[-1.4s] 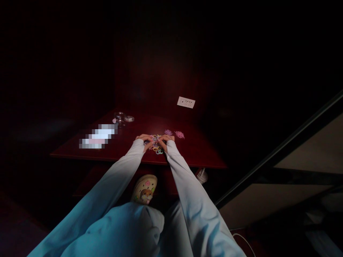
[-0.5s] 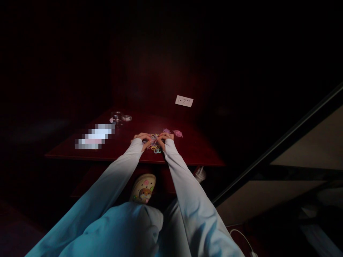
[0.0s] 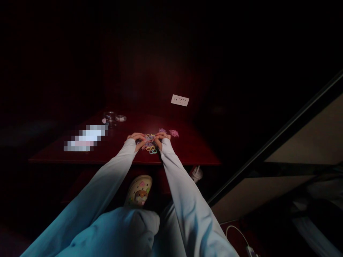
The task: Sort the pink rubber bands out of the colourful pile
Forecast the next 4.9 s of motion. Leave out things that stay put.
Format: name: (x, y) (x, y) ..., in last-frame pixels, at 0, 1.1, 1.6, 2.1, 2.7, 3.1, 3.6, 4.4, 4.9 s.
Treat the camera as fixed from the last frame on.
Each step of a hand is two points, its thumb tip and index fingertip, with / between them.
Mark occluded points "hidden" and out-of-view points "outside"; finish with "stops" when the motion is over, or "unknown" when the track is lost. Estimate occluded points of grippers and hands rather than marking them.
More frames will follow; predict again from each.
pink rubber band: (154, 138) (158, 136) (159, 136) (181, 134) (178, 135) (166, 131) hidden hidden hidden
left hand: (145, 141)/(144, 141) (145, 141)/(143, 141) (144, 140)/(144, 141) (144, 140)/(143, 141) (144, 140)/(144, 141) (145, 141)/(144, 142) (144, 140)/(143, 142) (134, 143)/(139, 142) (144, 146)/(147, 146)
right hand: (154, 137)/(153, 141) (156, 135)/(156, 139) (158, 134)/(156, 138) (181, 133)/(180, 136) (178, 134)/(178, 136) (166, 128)/(167, 131) (170, 130)/(168, 135) (164, 138)/(159, 138) (158, 142)/(152, 143)

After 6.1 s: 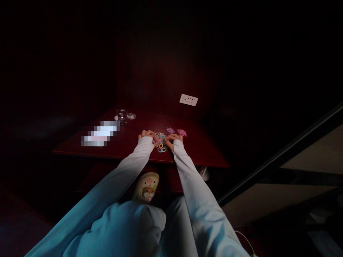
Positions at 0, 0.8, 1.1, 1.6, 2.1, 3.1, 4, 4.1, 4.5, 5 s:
left hand: (157, 143)/(156, 143) (154, 136)/(155, 137) (155, 137)/(157, 139) (155, 138)/(156, 139) (157, 138)/(153, 137) (156, 135)/(157, 136) (155, 134)/(156, 138) stops
right hand: (165, 140)/(163, 140) (163, 134)/(160, 134) (160, 134)/(159, 136) (160, 135)/(161, 138) (162, 134)/(163, 137) (164, 132)/(164, 136) (160, 133)/(159, 137) (161, 133)/(160, 137) (160, 134)/(157, 138) (159, 136)/(158, 139)

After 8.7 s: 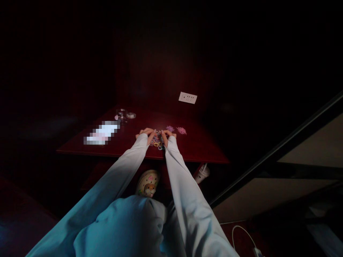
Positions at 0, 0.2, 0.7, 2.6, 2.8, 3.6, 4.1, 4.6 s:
left hand: (153, 130)/(155, 136) (153, 131)/(155, 138) (153, 132)/(155, 136) (149, 133)/(149, 129) (143, 134)/(143, 124) (142, 128)/(145, 123) (144, 134)/(150, 133) (146, 135)/(150, 134)
right hand: (161, 130)/(160, 134) (161, 131)/(159, 133) (160, 132)/(159, 134) (173, 135)/(172, 131) (162, 144)/(165, 131) (172, 130)/(169, 130) (167, 137)/(165, 139) (169, 135)/(167, 137)

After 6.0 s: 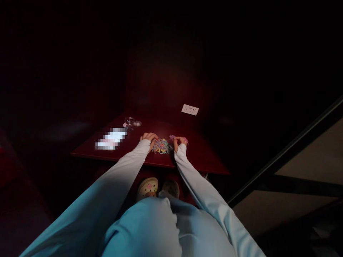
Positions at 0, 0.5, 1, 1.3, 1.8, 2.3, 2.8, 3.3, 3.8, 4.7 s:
left hand: (152, 141)/(156, 141) (157, 139)/(160, 142) (153, 142)/(157, 143) (151, 140)/(154, 140) (153, 140)/(155, 141) (149, 137)/(152, 139) (150, 137)/(152, 139) (157, 136)/(158, 138) (162, 146)/(159, 144) (163, 142)/(161, 141)
right hand: (172, 139)/(171, 141) (168, 139)/(167, 142) (161, 146)/(161, 144) (156, 151)/(157, 145) (157, 146)/(157, 144) (153, 148)/(152, 146) (150, 147)/(151, 147) (160, 138)/(160, 140) (164, 136)/(163, 139) (165, 137)/(164, 140)

